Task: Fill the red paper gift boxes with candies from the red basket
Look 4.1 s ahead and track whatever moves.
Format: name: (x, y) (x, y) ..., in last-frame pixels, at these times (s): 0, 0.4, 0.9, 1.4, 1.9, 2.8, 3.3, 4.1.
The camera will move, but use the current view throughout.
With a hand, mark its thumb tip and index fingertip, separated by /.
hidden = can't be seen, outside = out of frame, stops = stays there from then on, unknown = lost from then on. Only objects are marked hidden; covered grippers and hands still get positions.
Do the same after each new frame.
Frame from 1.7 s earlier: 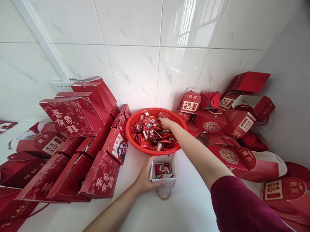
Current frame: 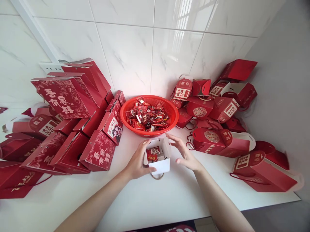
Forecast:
red gift box with tan rope handle: (157, 157) (157, 158) (157, 156) (158, 161) (161, 160) (152, 157) (154, 164) (148, 180)
left hand: (156, 169)/(150, 141) (135, 146)/(146, 143) (146, 160)/(148, 144) (150, 167)/(150, 148) (151, 170)/(155, 155) (142, 150)/(146, 142) (155, 166)/(157, 147) (156, 191)/(156, 166)
right hand: (176, 161)/(169, 135) (177, 178)/(165, 141) (164, 152)/(162, 137) (165, 156)/(161, 150) (169, 146)/(160, 150) (159, 163)/(155, 154) (156, 172)/(152, 163) (162, 175)/(155, 169)

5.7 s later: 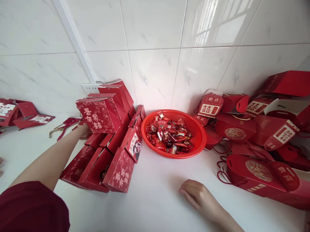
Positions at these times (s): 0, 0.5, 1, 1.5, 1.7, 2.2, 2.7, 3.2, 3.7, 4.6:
red double-happiness gift box with red cord: outside outside outside outside outside (223, 221) (187, 188) (181, 184) (178, 180) (180, 183)
right hand: (184, 190)/(182, 197) (183, 189)/(182, 195) (187, 195)/(185, 196) outside outside (225, 230)/(211, 219) (208, 198)/(200, 200) (205, 198)/(200, 197) (200, 193)/(193, 188) (196, 197)/(190, 191)

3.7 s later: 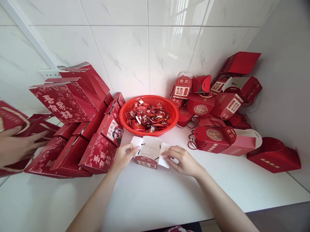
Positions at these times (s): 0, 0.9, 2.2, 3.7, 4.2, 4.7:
red double-happiness gift box with red cord: (149, 153) (151, 155) (156, 161) (154, 155) (153, 153) (156, 151)
left hand: (139, 147)/(129, 155) (141, 152)/(131, 158) (147, 179)/(152, 145) (153, 167)/(150, 144) (153, 164)/(150, 146) (155, 164)/(151, 144)
right hand: (167, 159)/(162, 157) (164, 163)/(160, 160) (161, 174)/(159, 150) unknown

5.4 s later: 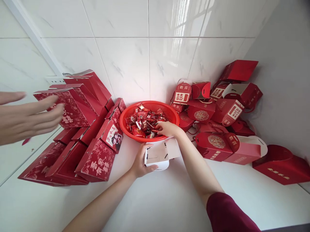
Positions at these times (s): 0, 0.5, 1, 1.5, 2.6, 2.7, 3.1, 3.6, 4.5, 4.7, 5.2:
red date snack packet with black character: hidden (159, 124) (154, 157) stops
pinkish-red candy packet: hidden hidden hidden hidden hidden hidden hidden hidden (158, 123) (157, 139) (161, 159)
right hand: (158, 133)/(156, 130) (164, 123)/(161, 121) (167, 126)/(164, 128) (161, 130)/(160, 126) (157, 129)/(155, 124) (155, 128)/(155, 124) (152, 124)/(154, 125) (155, 113)/(160, 121) (158, 120)/(158, 121) (160, 132)/(153, 131) (162, 115)/(160, 118)

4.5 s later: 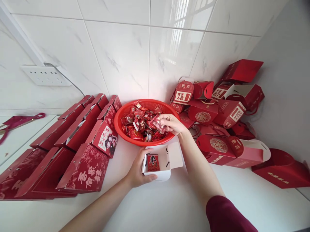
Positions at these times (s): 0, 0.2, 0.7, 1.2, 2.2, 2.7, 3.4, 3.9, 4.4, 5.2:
pinkish-red candy packet: (157, 124) (156, 142) (160, 165) stops
left hand: (157, 177)/(153, 150) (157, 177)/(153, 151) (157, 178)/(153, 151) (157, 178)/(153, 151) (157, 179)/(154, 151) (157, 178)/(154, 151) (157, 178)/(153, 151) (157, 179)/(153, 151) (159, 188)/(151, 156) (158, 182)/(146, 150)
right hand: (160, 122)/(158, 123) (162, 136)/(153, 135) (161, 116)/(159, 119) (155, 132)/(158, 131) (152, 132)/(156, 136) (152, 127)/(154, 132) (161, 133)/(152, 134) (156, 131)/(153, 130) (157, 126)/(158, 127) (177, 135)/(168, 137)

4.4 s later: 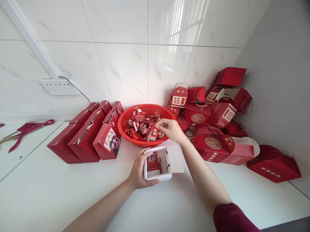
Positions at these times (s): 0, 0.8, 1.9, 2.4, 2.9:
red double-happiness gift box with red cord: (158, 164) (157, 163) (166, 188) (166, 193) (160, 179)
left hand: (159, 182)/(151, 153) (158, 177)/(147, 148) (138, 179)/(148, 173) (147, 212)/(159, 170) (148, 170)/(149, 154)
right hand: (156, 126)/(156, 128) (171, 132)/(164, 134) (190, 175)/(172, 165) (196, 193)/(173, 160) (171, 185)/(161, 173)

